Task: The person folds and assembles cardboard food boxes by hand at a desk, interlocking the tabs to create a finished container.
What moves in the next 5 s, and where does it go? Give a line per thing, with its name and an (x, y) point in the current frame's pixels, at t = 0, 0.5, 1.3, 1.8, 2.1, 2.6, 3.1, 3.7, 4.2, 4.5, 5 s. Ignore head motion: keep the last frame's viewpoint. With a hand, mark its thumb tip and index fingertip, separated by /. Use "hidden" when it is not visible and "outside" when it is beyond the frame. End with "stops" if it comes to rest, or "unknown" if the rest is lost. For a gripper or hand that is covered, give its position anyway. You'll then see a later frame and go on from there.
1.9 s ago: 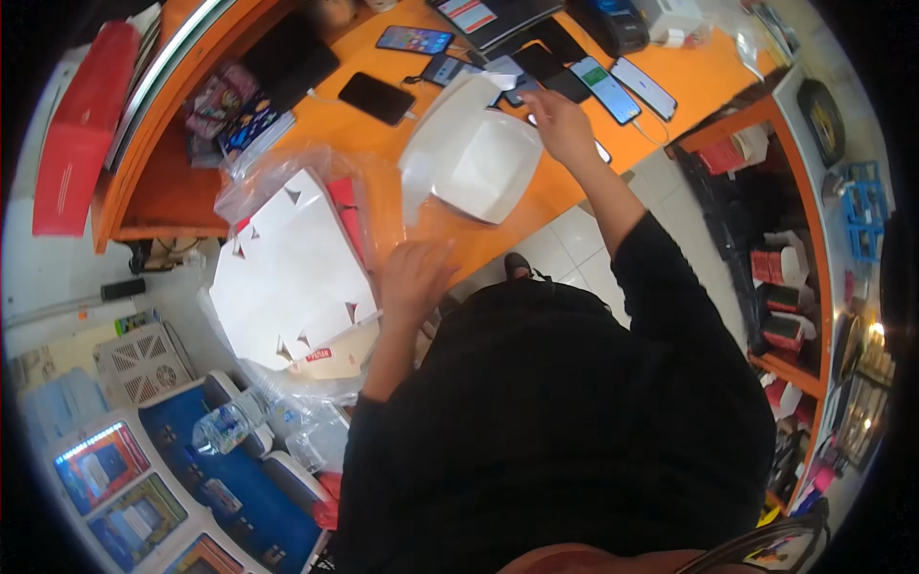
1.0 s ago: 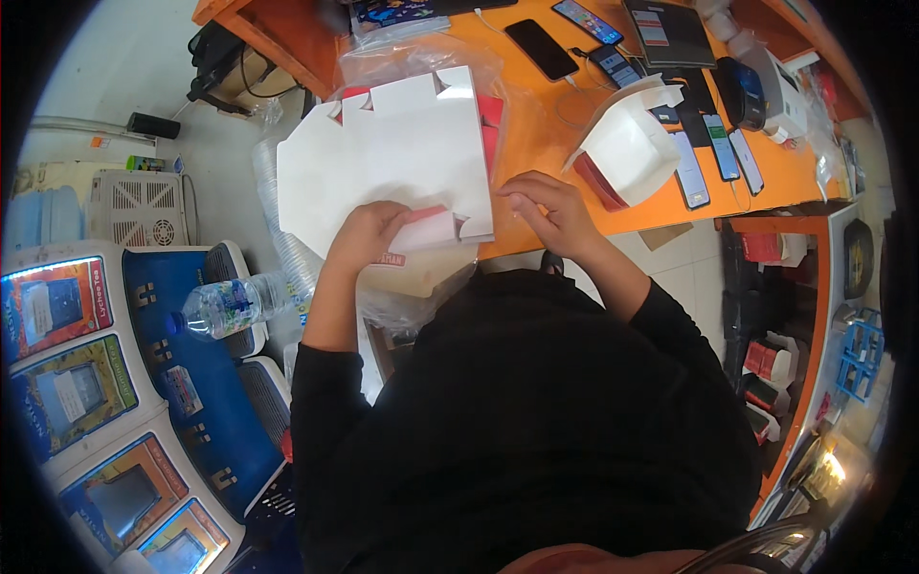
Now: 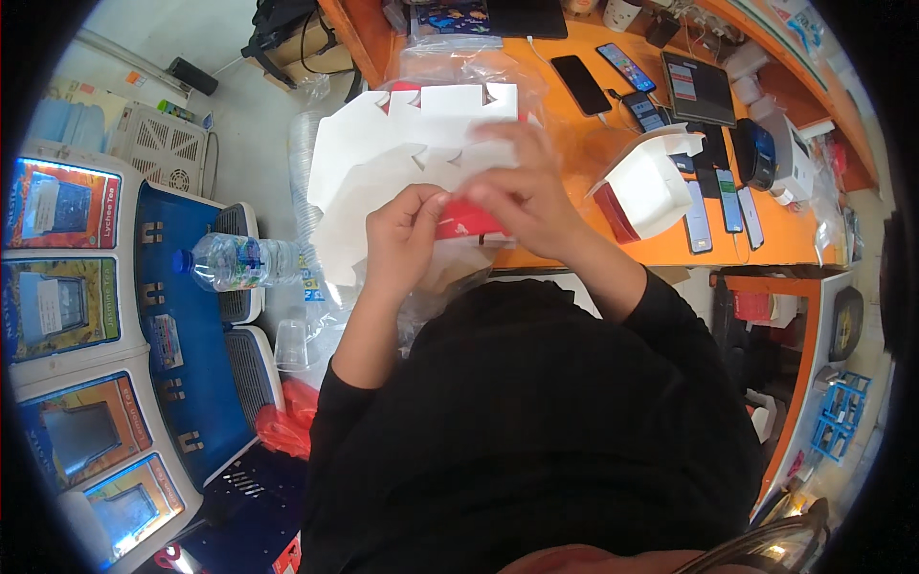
red and white cardboard food box: (409, 201) (427, 158) (440, 182) (454, 180) (445, 179) (473, 231) (496, 271) (484, 273) (533, 243) (556, 261) (590, 218)
left hand: (440, 198)/(443, 202) (369, 168)/(404, 146) (449, 231)/(453, 219) (460, 237)/(463, 234) (457, 239)/(456, 237) (402, 215)/(396, 193) (437, 269)/(436, 265) (460, 274)/(449, 246) (424, 213)/(461, 202) (461, 246)/(483, 231) (570, 255)/(479, 188)
right hand: (482, 182)/(480, 153) (538, 238)/(485, 185) (510, 162)/(495, 118) (487, 226)/(483, 222) (481, 241)/(477, 234) (524, 230)/(523, 176) (543, 278)/(550, 212) (543, 277)/(548, 222) (615, 221)/(598, 178) (625, 259)/(613, 214) (667, 214)/(633, 192)

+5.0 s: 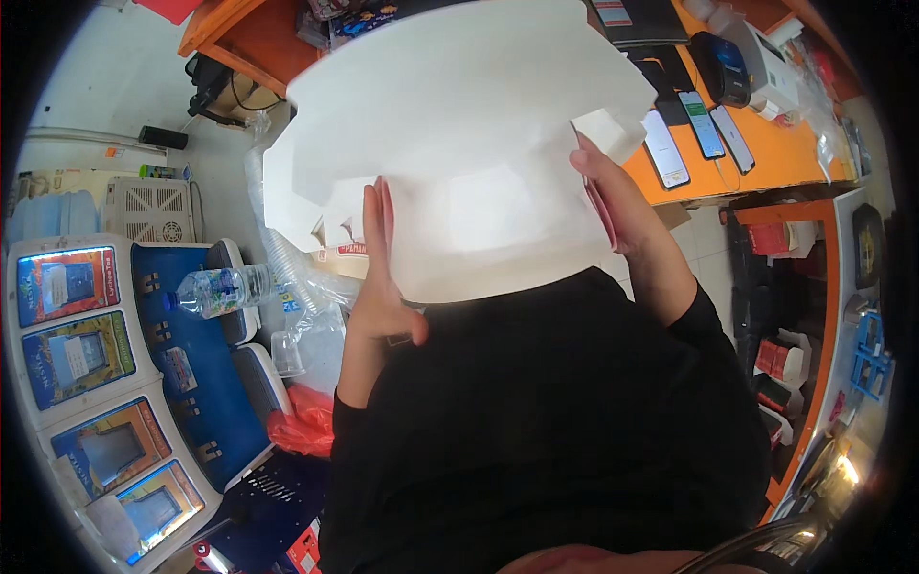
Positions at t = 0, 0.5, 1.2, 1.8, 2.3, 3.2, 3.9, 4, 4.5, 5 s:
red and white cardboard food box: (481, 179) (512, 134) (689, 111) (595, 97) (589, 109) (582, 110) (578, 111) stops
red and white cardboard food box: (294, 201) (294, 201) (294, 201) (294, 201) (294, 201) (294, 201) (294, 201) (294, 201) (294, 201) (316, 152)
left hand: (412, 229)/(377, 181) (477, 259)/(391, 177) (601, 216)/(567, 115) (570, 186)/(574, 169) (562, 185)/(564, 179) (562, 193)/(570, 180) (563, 189)/(560, 183) (562, 190)/(561, 182) (388, 240)/(391, 215) (343, 189)/(348, 190)
right hand: (568, 150)/(538, 138) (610, 233)/(594, 107) (639, 168)/(642, 162) (566, 153)/(566, 149) (575, 168)/(576, 171) (549, 164)/(560, 172) (608, 98)/(613, 105) (610, 95)/(614, 101) (629, 129)/(618, 121) (450, 170)/(448, 123)

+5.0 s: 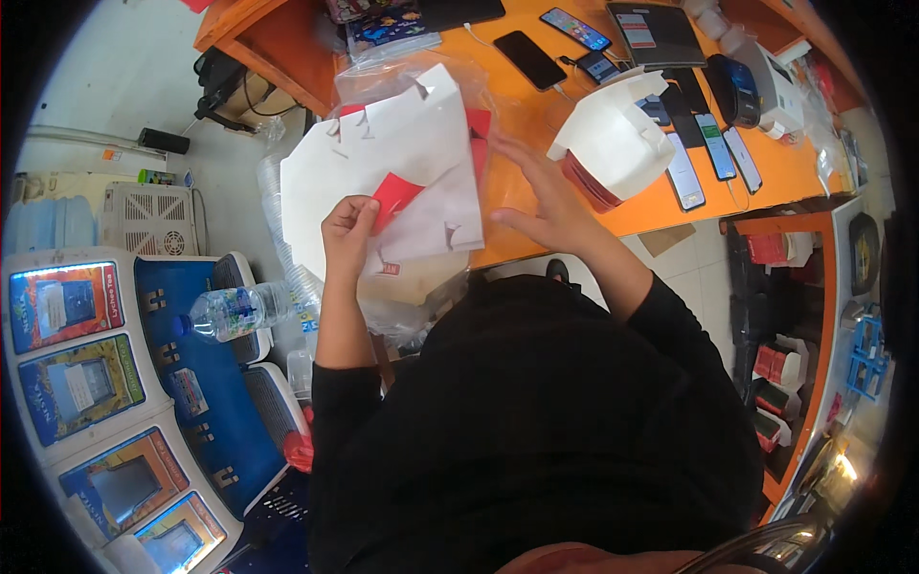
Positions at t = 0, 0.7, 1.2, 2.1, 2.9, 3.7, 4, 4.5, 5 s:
red and white cardboard food box: (381, 172) (367, 188) (355, 193) (322, 202) (345, 185) (373, 204) (418, 248) (419, 259) (359, 212)
left hand: (375, 204)/(380, 205) (351, 212)/(360, 204) (352, 216)/(344, 193) (331, 268)/(325, 232) (370, 239)/(346, 227) (391, 228)/(410, 220) (390, 220)/(412, 212) (402, 241)/(423, 225) (346, 254)/(382, 197)
right hand: (500, 193)/(502, 146) (379, 206)/(379, 207) (390, 213)/(378, 172) (373, 269)/(350, 200) (381, 224)/(362, 208) (420, 215)/(410, 196) (409, 203)/(405, 204) (415, 187)/(404, 147) (470, 187)/(403, 136)

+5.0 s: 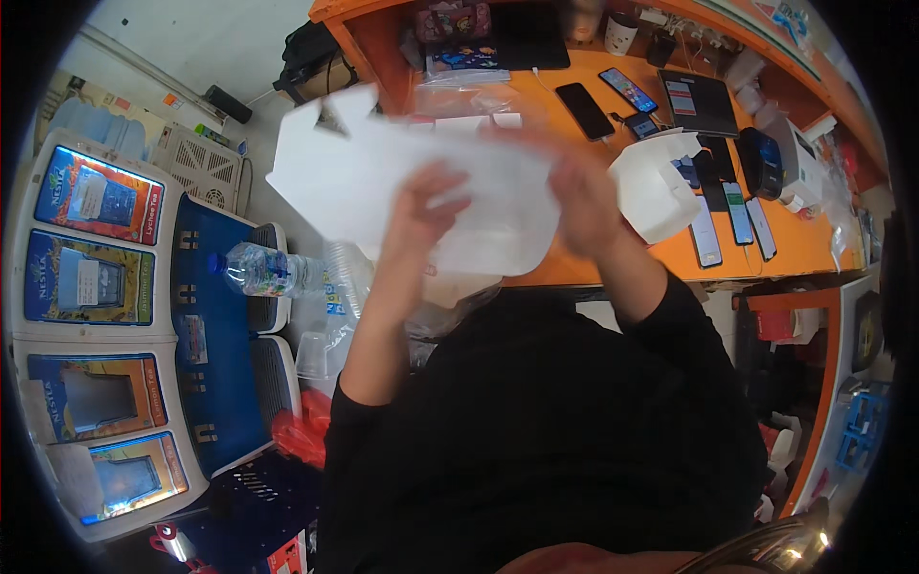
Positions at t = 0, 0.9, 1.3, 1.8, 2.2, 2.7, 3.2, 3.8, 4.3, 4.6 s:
red and white cardboard food box: (431, 194) (425, 201) (429, 195) (483, 277) (483, 255) (476, 261) (478, 264) (499, 252) (551, 285) (558, 273)
left hand: (424, 215)/(457, 184) (425, 216)/(454, 196) (458, 234)/(462, 216) (491, 308)/(498, 300) (497, 316)/(498, 321) (496, 304)/(505, 308) (514, 297)/(521, 274) (464, 251)/(451, 225) (484, 269)/(466, 261) (492, 255)/(485, 242)
right hand: (549, 174)/(498, 130) (470, 267)/(442, 228) (507, 215)/(494, 164) (516, 282)/(514, 274) (517, 308)/(512, 302) (515, 316)/(507, 303) (522, 274)/(502, 253) (553, 261)/(555, 204) (600, 291)/(598, 229) (608, 287)/(606, 231)

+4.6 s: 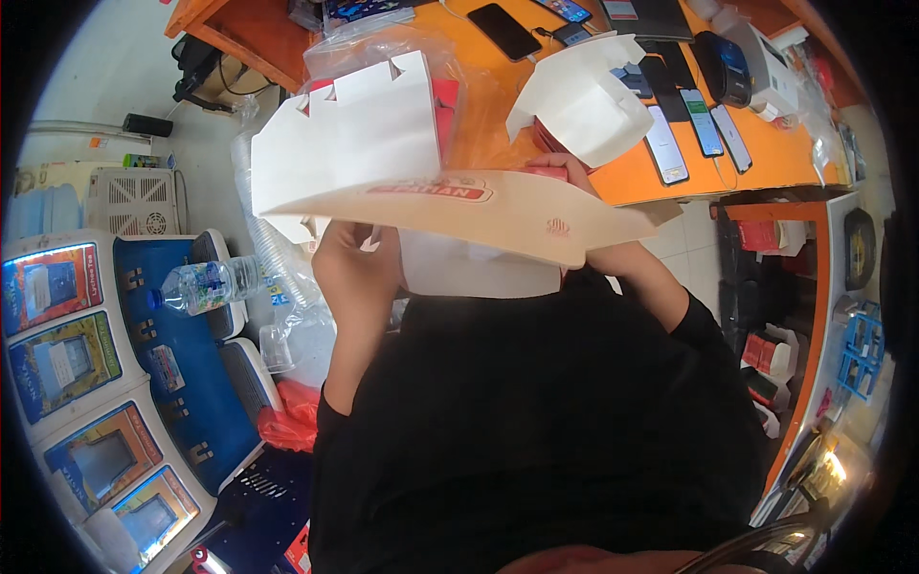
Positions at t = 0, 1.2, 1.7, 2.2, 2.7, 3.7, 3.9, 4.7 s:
red and white cardboard food box: (474, 227) (700, 105) (592, 71) (593, 88) (594, 94) (575, 101) (582, 96) (583, 101)
left hand: (395, 222)/(387, 208) (585, 169)/(576, 126) (561, 170)/(560, 152) (564, 166)/(559, 157) (555, 170)/(561, 162) (545, 169)/(546, 170) (554, 173)/(557, 155) (508, 68)/(495, 61)
right hand: (534, 235)/(527, 166) (645, 156)/(653, 136) (561, 129)/(561, 122) (573, 145)/(573, 145) (557, 144)/(557, 144) (599, 75)/(602, 85) (610, 75)/(610, 82) (613, 87)/(634, 74)

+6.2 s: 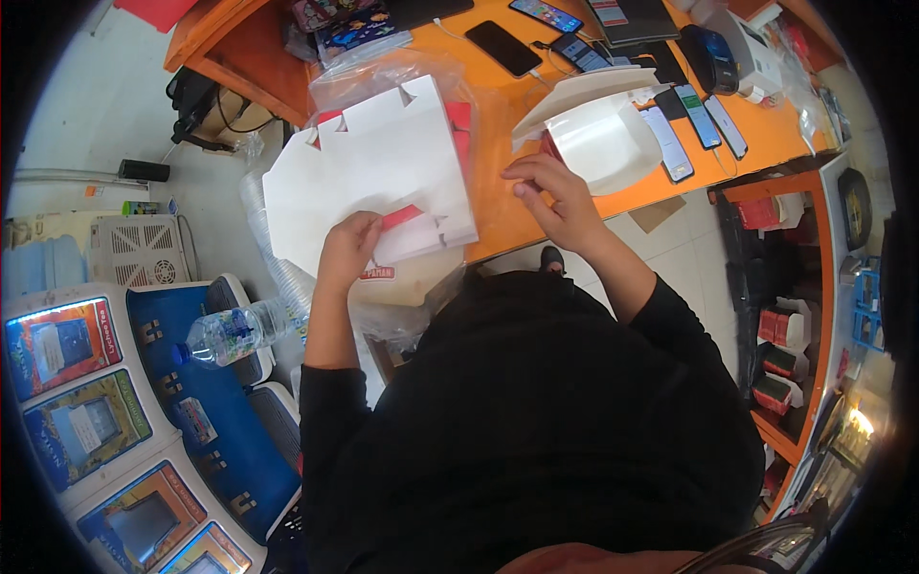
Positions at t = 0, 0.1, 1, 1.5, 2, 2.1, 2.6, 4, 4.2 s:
red and white cardboard food box: (369, 179) (366, 178) (338, 268) (353, 270) (364, 247) (364, 245) (357, 157) (378, 215) (401, 265)
left hand: (379, 225)/(379, 222) (372, 217)/(376, 219) (363, 227)/(374, 232) (382, 235)/(353, 207) (373, 230)/(341, 213) (372, 229)/(342, 213) (422, 274)/(413, 244) (409, 276)/(422, 261) (436, 293)/(453, 270)
right hand: (520, 191)/(508, 178) (492, 196)/(482, 181) (407, 257)/(403, 254) (399, 228)/(396, 217) (400, 203)/(376, 171) (401, 203)/(376, 176) (486, 61)/(480, 39) (449, 213)/(421, 170) (466, 272)/(453, 254)

